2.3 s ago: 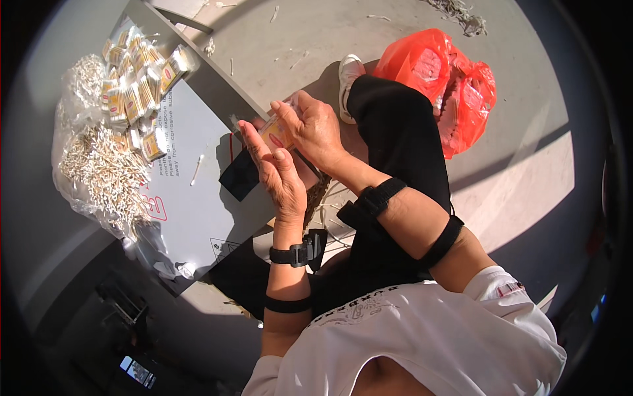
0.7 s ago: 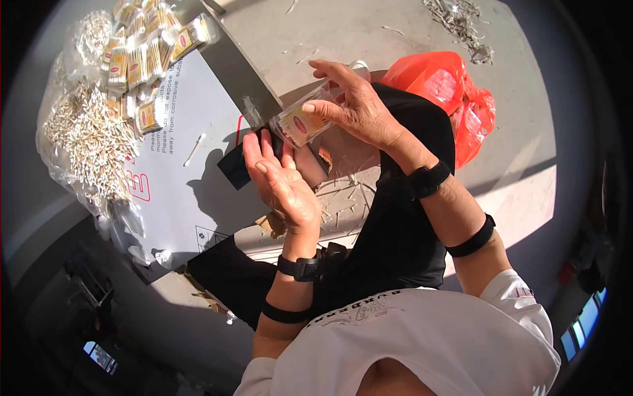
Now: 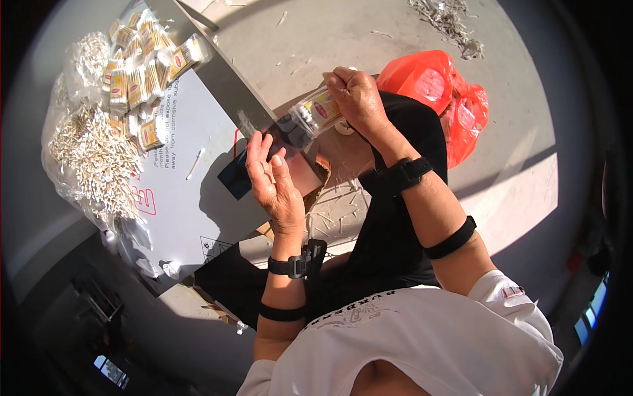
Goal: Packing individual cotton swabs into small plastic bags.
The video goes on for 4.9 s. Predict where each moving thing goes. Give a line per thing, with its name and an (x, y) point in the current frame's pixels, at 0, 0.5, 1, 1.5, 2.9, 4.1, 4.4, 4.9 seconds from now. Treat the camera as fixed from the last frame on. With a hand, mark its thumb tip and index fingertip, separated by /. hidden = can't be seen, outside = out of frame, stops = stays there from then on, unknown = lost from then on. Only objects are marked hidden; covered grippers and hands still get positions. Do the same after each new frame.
small clear bag of cotton swabs with yellow label: (318, 111) (324, 173) (308, 230) (260, 200) (250, 201) (257, 200) (257, 190) (260, 189)
left hand: (277, 154)/(256, 133) (316, 193)/(316, 173) (283, 246)/(287, 249) (244, 198)/(244, 203) (236, 199)/(239, 196) (237, 204)/(240, 196) (235, 188)/(239, 183) (235, 187)/(234, 179)
right hand: (325, 75)/(333, 89) (295, 144)/(289, 157) (269, 209)/(287, 225) (263, 193)/(249, 185) (252, 198)/(253, 196) (255, 196)/(253, 194) (251, 179)/(251, 170) (250, 171)/(253, 162)

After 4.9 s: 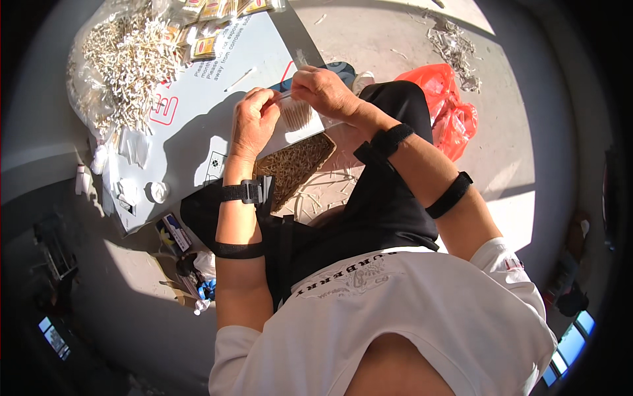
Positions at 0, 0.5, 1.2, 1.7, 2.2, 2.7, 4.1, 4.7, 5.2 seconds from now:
left hand: (274, 104)/(276, 97) (272, 107)/(272, 104) (278, 118)/(281, 114) (277, 120)/(282, 116) (281, 120)/(282, 116) (276, 118)/(277, 116) (281, 115)/(286, 111) (295, 118)/(291, 111) (293, 119)/(293, 113)
right hand: (292, 94)/(296, 90) (293, 100)/(296, 97) (297, 114)/(297, 108) (303, 116)/(303, 109) (305, 116)/(305, 109) (302, 109)/(304, 105) (308, 113)/(299, 98) (309, 117)/(304, 105) (308, 114)/(305, 107)

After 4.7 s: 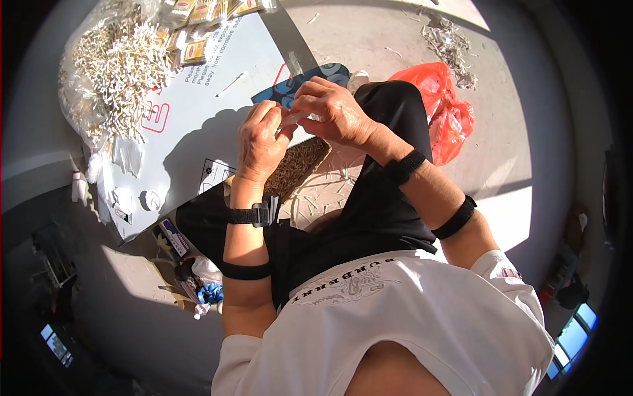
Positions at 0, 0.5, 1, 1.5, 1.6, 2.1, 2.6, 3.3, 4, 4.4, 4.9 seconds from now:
small clear bag of cotton swabs with yellow label: (293, 120) (294, 119) (292, 123) (292, 125) (292, 123) (293, 124) (298, 143) (285, 116) stops
left hand: (290, 123)/(285, 116) (287, 124)/(287, 118) (281, 123)/(283, 124) (281, 125)/(283, 123) (281, 124)/(283, 120) (275, 123)/(282, 116) (285, 142)/(289, 137) (276, 144)/(277, 138) (287, 144)/(282, 139) (282, 142)/(281, 137) (283, 132)/(283, 132)
right hand: (303, 122)/(298, 110) (302, 119)/(299, 112) (303, 123)/(297, 118) (303, 124)/(304, 118) (303, 124)/(304, 117) (298, 119)/(296, 114) (306, 136)/(306, 130) (308, 146)/(301, 136) (298, 141)/(290, 123) (301, 142)/(292, 123) (301, 130)/(299, 120)

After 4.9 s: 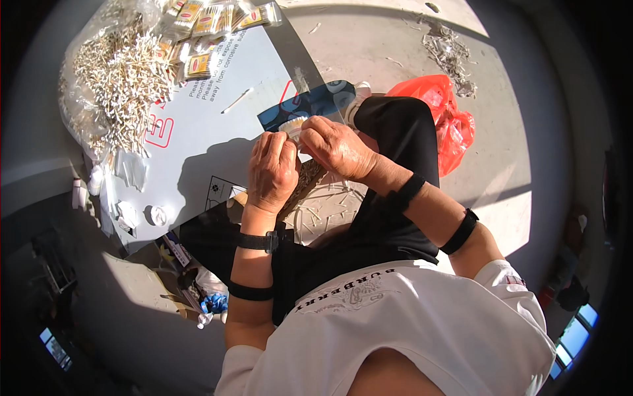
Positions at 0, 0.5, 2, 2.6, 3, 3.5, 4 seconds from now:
small clear bag of cotton swabs with yellow label: (296, 133) (305, 132) (318, 200) (323, 232) (337, 255) (336, 265) (343, 256)
left hand: (290, 150)/(290, 151) (272, 159)/(273, 155) (337, 209)/(322, 186) (345, 233)/(327, 227) (351, 268)/(339, 258) (355, 271)/(345, 267) (360, 257)/(353, 257)
right hand: (307, 148)/(305, 139) (320, 146)/(321, 134) (323, 200)/(313, 178) (319, 240)/(315, 209) (337, 252)/(329, 233) (337, 255)/(327, 241) (332, 250)/(329, 241)

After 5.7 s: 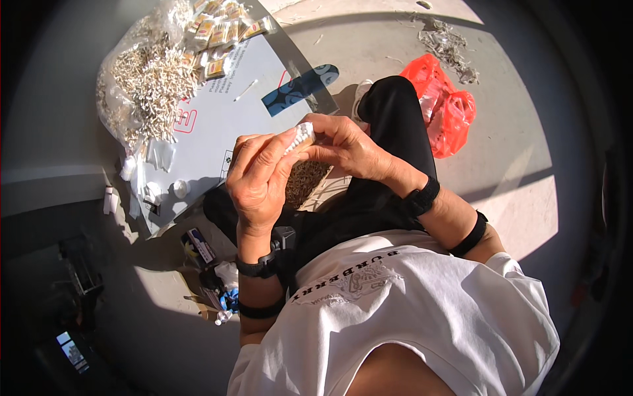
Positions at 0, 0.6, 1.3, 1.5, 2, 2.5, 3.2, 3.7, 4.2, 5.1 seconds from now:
small clear bag of cotton swabs with yellow label: (301, 140) (292, 144) (291, 142) (293, 148) (298, 155) (295, 149) (290, 119) stops
left hand: (295, 152)/(290, 132) (292, 135)/(279, 125) (293, 153)/(271, 123) (308, 160)/(289, 133) (312, 160)/(292, 143) (315, 154)/(294, 130) (293, 118)/(288, 110) (286, 122)/(292, 110) (283, 122)/(291, 113) (292, 122)/(289, 119)
right hand: (300, 156)/(293, 142) (297, 161)/(298, 149) (309, 155)/(305, 136) (311, 160)/(304, 134) (314, 162)/(307, 139) (306, 157)/(297, 136) (293, 122)/(289, 113) (298, 114)/(299, 112) (297, 116)/(299, 110) (302, 121)/(296, 112)

